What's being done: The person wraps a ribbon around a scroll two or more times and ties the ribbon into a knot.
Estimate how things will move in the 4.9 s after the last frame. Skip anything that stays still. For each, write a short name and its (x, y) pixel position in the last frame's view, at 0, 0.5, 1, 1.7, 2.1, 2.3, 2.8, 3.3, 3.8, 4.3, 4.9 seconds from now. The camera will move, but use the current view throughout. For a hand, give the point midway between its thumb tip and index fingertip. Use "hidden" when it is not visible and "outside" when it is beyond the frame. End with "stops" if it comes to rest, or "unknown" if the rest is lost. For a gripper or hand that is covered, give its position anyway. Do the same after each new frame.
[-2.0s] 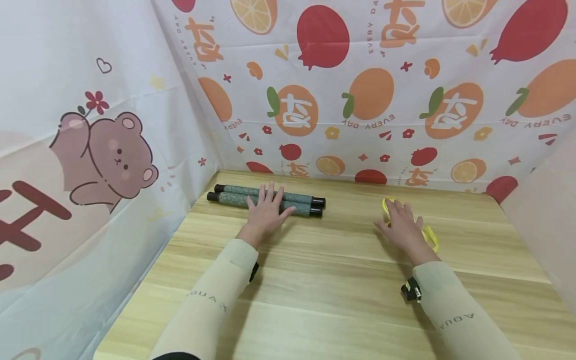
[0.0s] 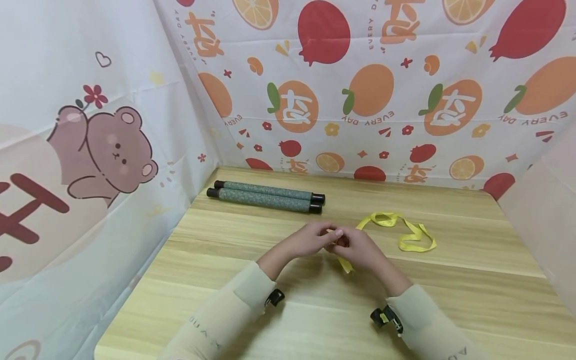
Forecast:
yellow ribbon: (385, 219) (378, 226) (374, 231) (364, 245) (334, 241) (330, 236) (323, 234) (326, 233) (335, 233) (330, 244) (327, 243)
left hand: (329, 234) (323, 241) (319, 245) (303, 236) (275, 234) (263, 229) (231, 220) (217, 218) (217, 219) (216, 224) (216, 228)
right hand: (315, 246) (298, 267) (304, 264) (308, 250) (329, 252) (341, 252) (375, 252) (411, 249) (444, 251) (424, 258) (416, 258)

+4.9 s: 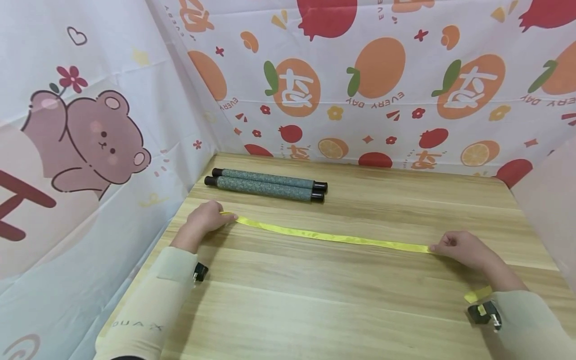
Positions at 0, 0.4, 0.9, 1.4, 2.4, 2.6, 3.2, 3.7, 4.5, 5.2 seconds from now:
yellow ribbon: (329, 237) (330, 237) (329, 237) (330, 237) (332, 237) (332, 237) (331, 237) (327, 239) (313, 237) (308, 236)
left hand: (213, 220) (215, 217) (220, 214) (238, 225) (253, 229) stops
right hand: (423, 252) (419, 249) (411, 242) (396, 245) (382, 250) stops

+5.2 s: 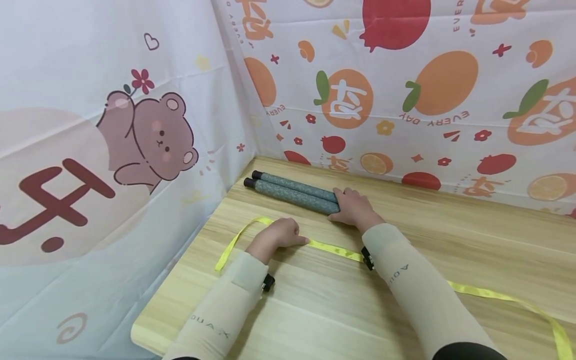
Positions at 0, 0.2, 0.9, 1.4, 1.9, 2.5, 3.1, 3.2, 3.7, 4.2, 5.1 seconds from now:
green double-roll scroll: (301, 194) (300, 194) (302, 198) (308, 198) (313, 199) (323, 214) (361, 251) (363, 251) (366, 256) (369, 259) (372, 261)
yellow ribbon: (351, 255) (352, 254) (425, 280) stops
left hand: (285, 241) (285, 241) (287, 241) (289, 222) (285, 178) (300, 181) (351, 214) (355, 216) (360, 219) (366, 224) (368, 222)
right hand: (316, 203) (316, 207) (315, 212) (321, 216) (326, 227) (333, 245) (335, 255) (336, 254) (336, 260) (336, 265) (342, 263)

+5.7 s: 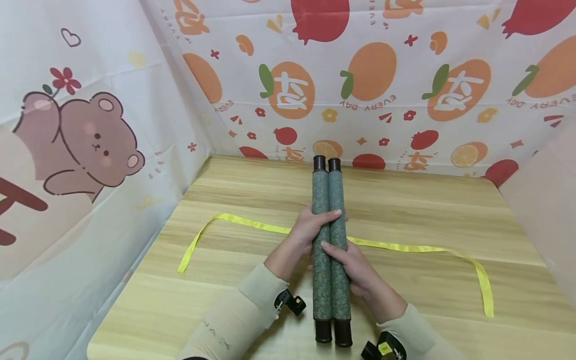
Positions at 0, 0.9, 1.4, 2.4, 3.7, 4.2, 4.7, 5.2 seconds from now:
right hand: (305, 242) (312, 247) (318, 245) (316, 242) (325, 249) (325, 251) (327, 247) (327, 247)

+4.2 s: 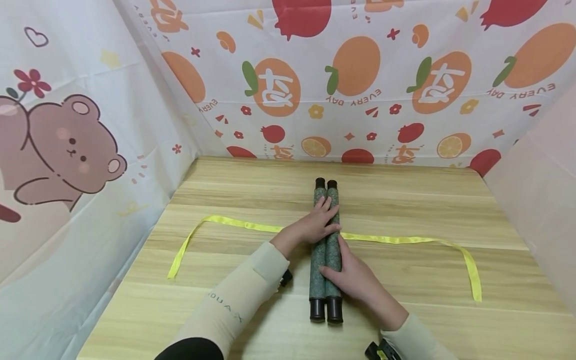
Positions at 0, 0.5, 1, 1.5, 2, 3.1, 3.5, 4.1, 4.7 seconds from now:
right hand: (316, 249) (318, 244) (318, 244) (318, 246) (318, 246) (341, 237) stops

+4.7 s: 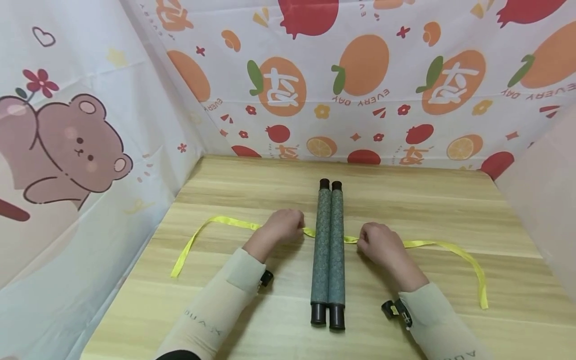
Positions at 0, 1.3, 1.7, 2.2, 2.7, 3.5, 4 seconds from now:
yellow ribbon: (348, 239) (348, 237) (349, 235) (349, 235) (348, 233) (349, 229) (348, 225)
left hand: (284, 231) (267, 208) (264, 203) (272, 203) (283, 193) (299, 191) (328, 207)
right hand: (348, 242) (363, 234) (363, 226) (360, 224) (358, 220) (345, 203) (338, 194)

